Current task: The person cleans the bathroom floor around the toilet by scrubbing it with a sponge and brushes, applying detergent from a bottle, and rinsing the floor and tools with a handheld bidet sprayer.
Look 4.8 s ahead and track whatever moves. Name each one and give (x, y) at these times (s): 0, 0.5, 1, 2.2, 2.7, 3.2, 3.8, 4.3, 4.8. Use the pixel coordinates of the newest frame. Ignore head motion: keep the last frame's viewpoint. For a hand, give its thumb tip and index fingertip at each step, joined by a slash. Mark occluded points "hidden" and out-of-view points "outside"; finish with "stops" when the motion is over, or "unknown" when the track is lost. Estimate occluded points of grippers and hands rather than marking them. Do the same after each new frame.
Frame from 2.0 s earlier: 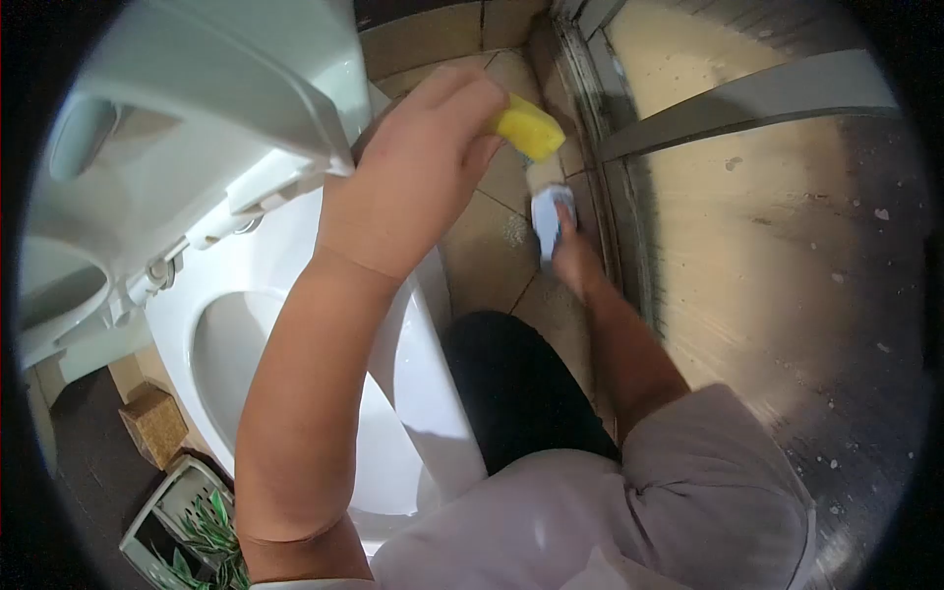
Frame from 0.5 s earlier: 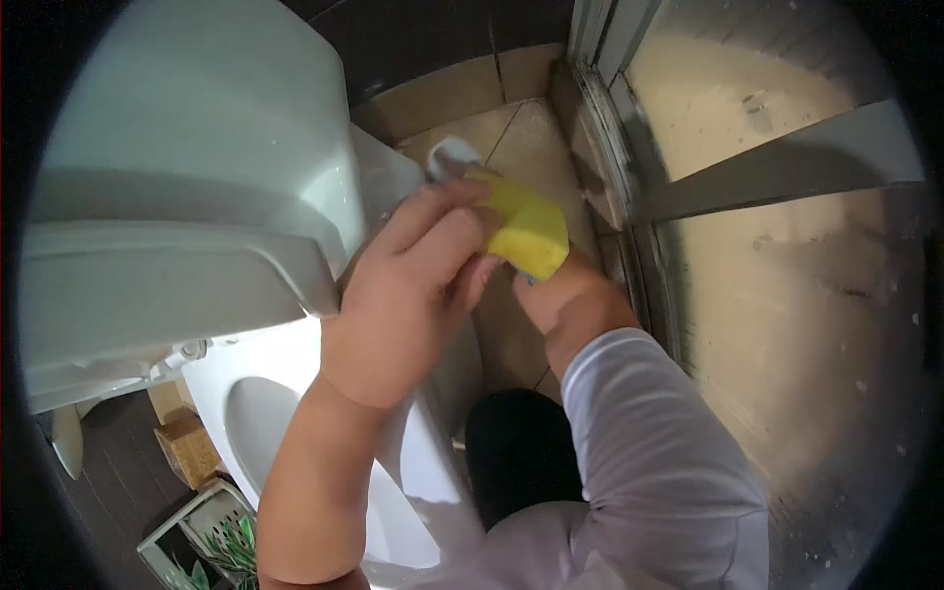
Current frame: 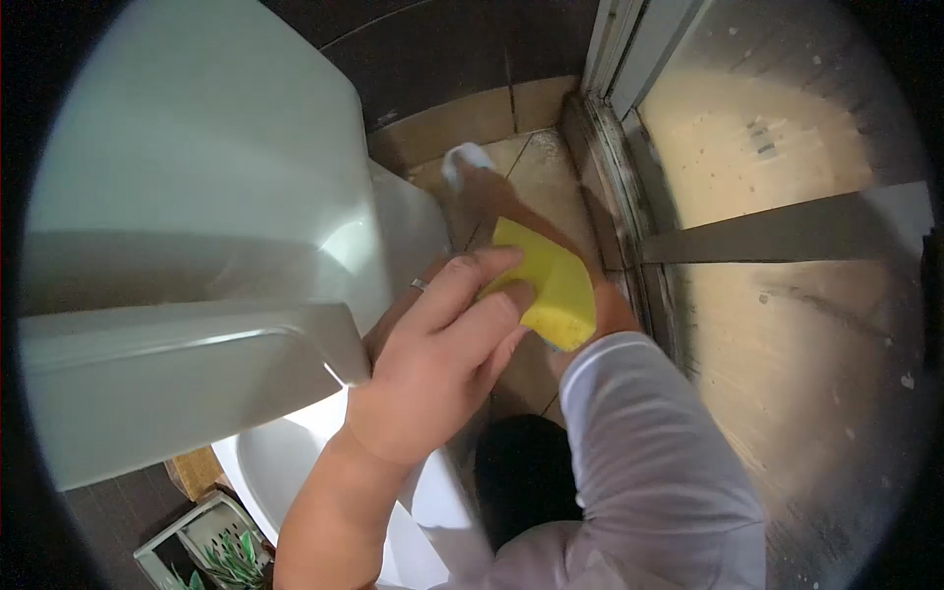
yellow and green sponge: (546, 283) (531, 285) (550, 297) outside hidden hidden (153, 588) (144, 549) (156, 546)
white and blue scrub brush: (466, 167) (550, 158) (573, 253) (633, 556) (641, 520) hidden hidden (138, 544) (149, 539)
left hand: (513, 324)/(526, 291) (499, 320)/(512, 291) (508, 300)/(514, 280) outside unknown
right hand: (471, 178)/(460, 148) (559, 175)/(560, 144) (592, 249)/(593, 226) (630, 564)/(668, 523) (629, 539)/(656, 502) unknown

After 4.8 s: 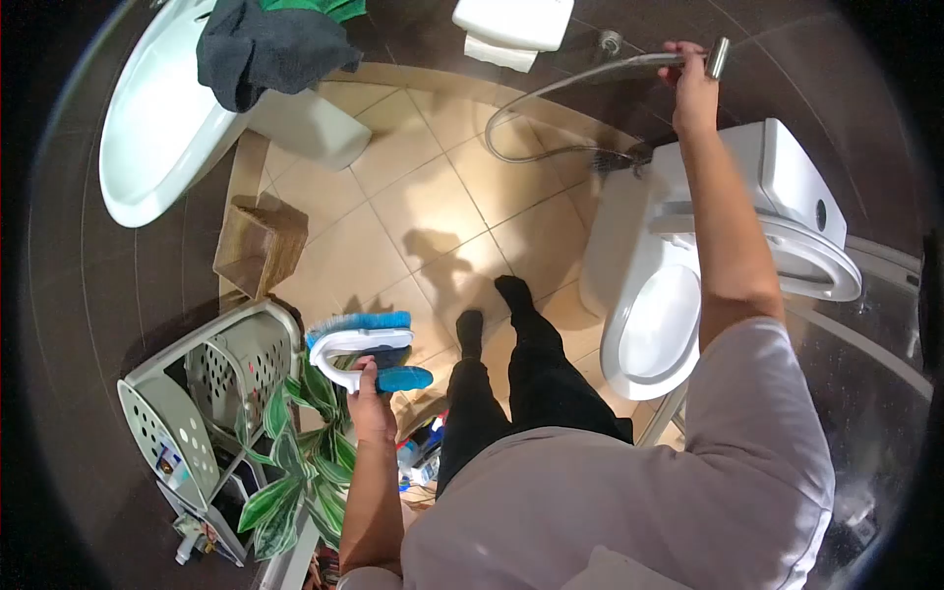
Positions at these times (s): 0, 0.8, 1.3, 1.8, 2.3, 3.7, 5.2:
yellow and green sponge: (389, 355) (431, 349) (582, 388) (678, 363) (762, 307) (750, 290) (750, 286)
white and blue scrub brush: (361, 345) (416, 323) (583, 371) (683, 353) (764, 316) (753, 295) (751, 295)
chrome bidet sprayer with hose: (696, 59) (706, 537) (725, 487) (715, 419) (685, 397) (688, 390) (689, 382)
left hand: (371, 362)/(371, 355) (417, 339)/(410, 319) (589, 385)/(575, 364) (676, 374)/(679, 355) (750, 326)/(756, 315) (743, 305)/(750, 292) (743, 303)/(744, 293)
right hand: (682, 44)/(674, 43) (698, 514)/(691, 511) (727, 473)/(721, 471) (718, 405)/(711, 408) (685, 389)/(680, 394) (683, 398)/(685, 384) (689, 375)/(686, 380)

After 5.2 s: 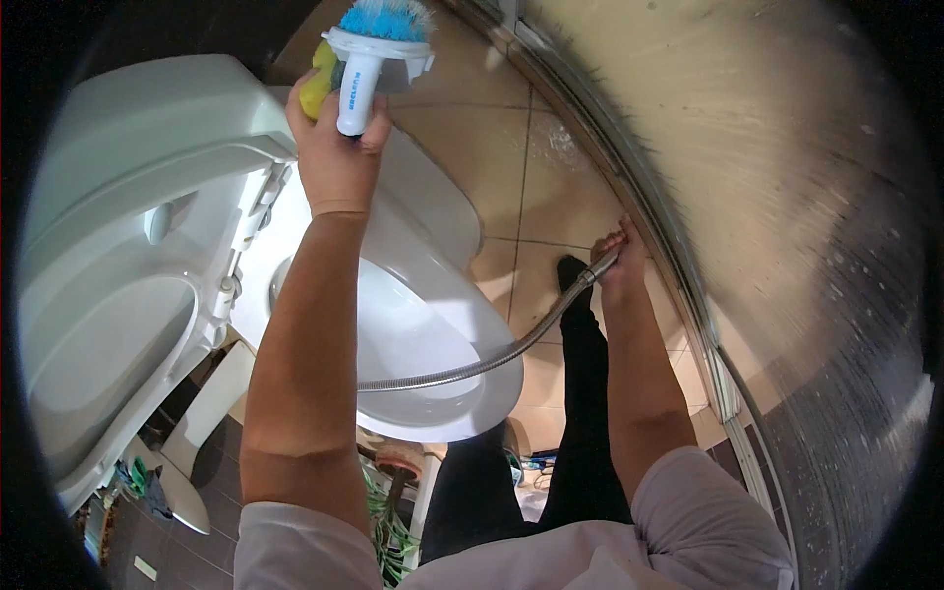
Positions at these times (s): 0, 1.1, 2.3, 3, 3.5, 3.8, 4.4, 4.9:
yellow and green sponge: (319, 83) (327, 78) (310, 74) (337, 75) (348, 69) stops
white and blue scrub brush: (375, 53) (387, 51) (372, 50) (399, 57) (410, 59) stops
chrome bidet sprayer with hose: (608, 258) (592, 265) (588, 267) (618, 273) (613, 223) (586, 182) (531, 118) (525, 115)
left hand: (385, 95)/(358, 85) (389, 99)/(356, 79) (369, 98)/(349, 76) (382, 110)/(358, 84) (385, 119)/(369, 93) stops
right hand: (627, 215)/(624, 236) (597, 223)/(600, 242) (587, 231)/(591, 252) (628, 216)/(630, 241) (624, 168)/(624, 194) (602, 123)/(600, 151) (538, 56)/(540, 79) (521, 59)/(523, 75)

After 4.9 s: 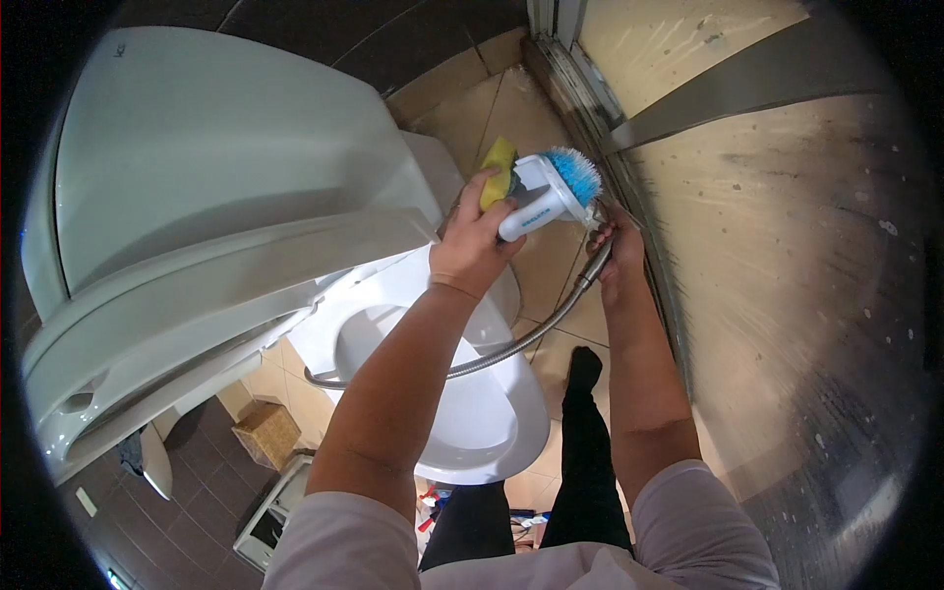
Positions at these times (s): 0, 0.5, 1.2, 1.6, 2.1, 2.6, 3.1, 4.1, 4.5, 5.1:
chrome bidet sprayer with hose: (605, 248) (614, 294) (604, 274) (607, 258) (602, 236) (596, 227) (601, 219) (598, 249) (600, 264) (596, 245)
right hand: (616, 199)/(613, 214) (626, 248)/(624, 263) (608, 232)/(607, 245) (620, 211)/(621, 236) (605, 187)/(603, 203) (590, 182)/(590, 199) (605, 172)/(605, 193) (631, 209)/(617, 220) (630, 236)/(616, 248) (626, 206)/(614, 222)

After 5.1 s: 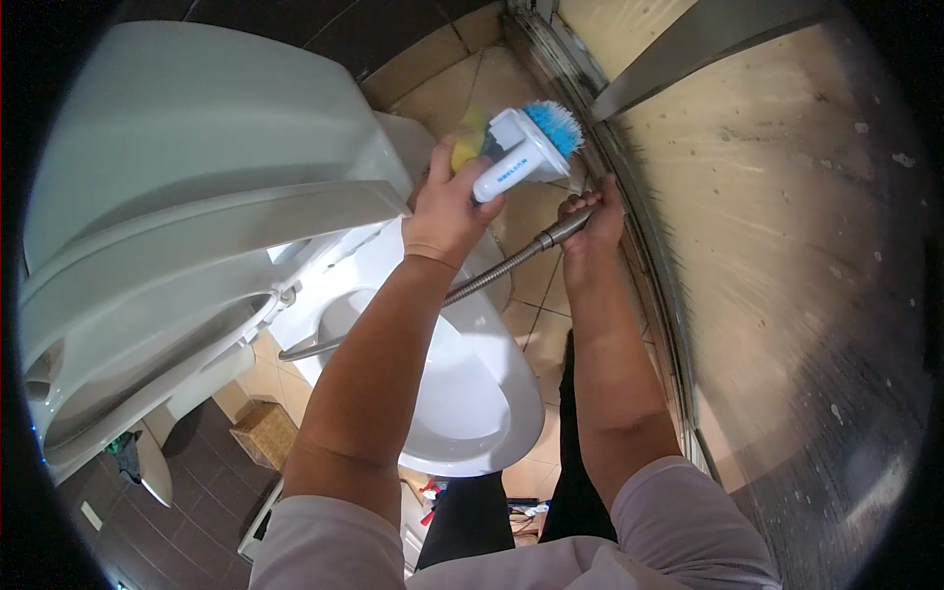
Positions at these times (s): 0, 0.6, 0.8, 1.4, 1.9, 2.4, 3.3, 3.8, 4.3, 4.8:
chrome bidet sprayer with hose: (583, 217) (576, 203) (575, 203) (628, 338) (618, 315) (632, 374) (626, 379) (631, 379) (628, 385) (610, 363)
left hand: (492, 189)/(483, 158) (488, 189)/(482, 159) (488, 191)/(481, 158) (492, 191)/(488, 157) (493, 182)/(481, 148) (499, 176)/(484, 148) stops
right hand: (612, 174)/(601, 191) (613, 157)/(599, 176) (611, 155)/(597, 173) (650, 303)/(641, 313) (639, 281)/(631, 290) (655, 358)/(641, 360) (641, 349)/(638, 365) (647, 350)/(643, 366) (646, 356)/(641, 370) (624, 330)/(621, 344)

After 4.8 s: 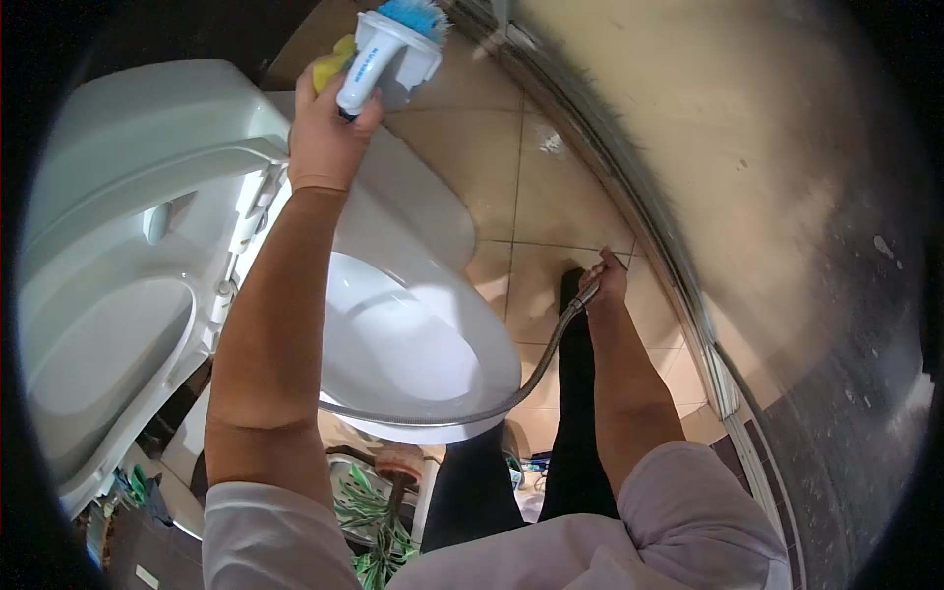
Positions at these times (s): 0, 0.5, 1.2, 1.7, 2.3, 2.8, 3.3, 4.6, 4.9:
yellow and green sponge: (333, 63) (334, 61) (336, 63) (346, 61) (348, 57) (345, 59) (343, 59) (279, 541) (299, 542)
white and blue scrub brush: (394, 49) (395, 47) (399, 50) (407, 47) (407, 45) (405, 45) (400, 45) (270, 533) (290, 543)
chrome bidet sprayer with hose: (597, 282) (588, 236) (529, 139) (503, 109) (481, 104) (511, 115) (545, 141) (367, 487) (209, 579)
left hand: (378, 87)/(357, 67) (374, 91)/(356, 69) (375, 95)/(354, 71) (378, 105)/(363, 75) (381, 103)/(365, 68) (380, 105)/(363, 74) (377, 99)/(363, 71) (284, 539)/(280, 539) (293, 547)/(294, 543)
right hand: (604, 241)/(604, 258) (593, 191)/(590, 201) (545, 90)/(541, 107) (505, 51)/(503, 62) (476, 31)/(460, 39) (497, 57)/(496, 73) (562, 104)/(542, 114) (319, 467)/(319, 448) (218, 569)/(214, 554)

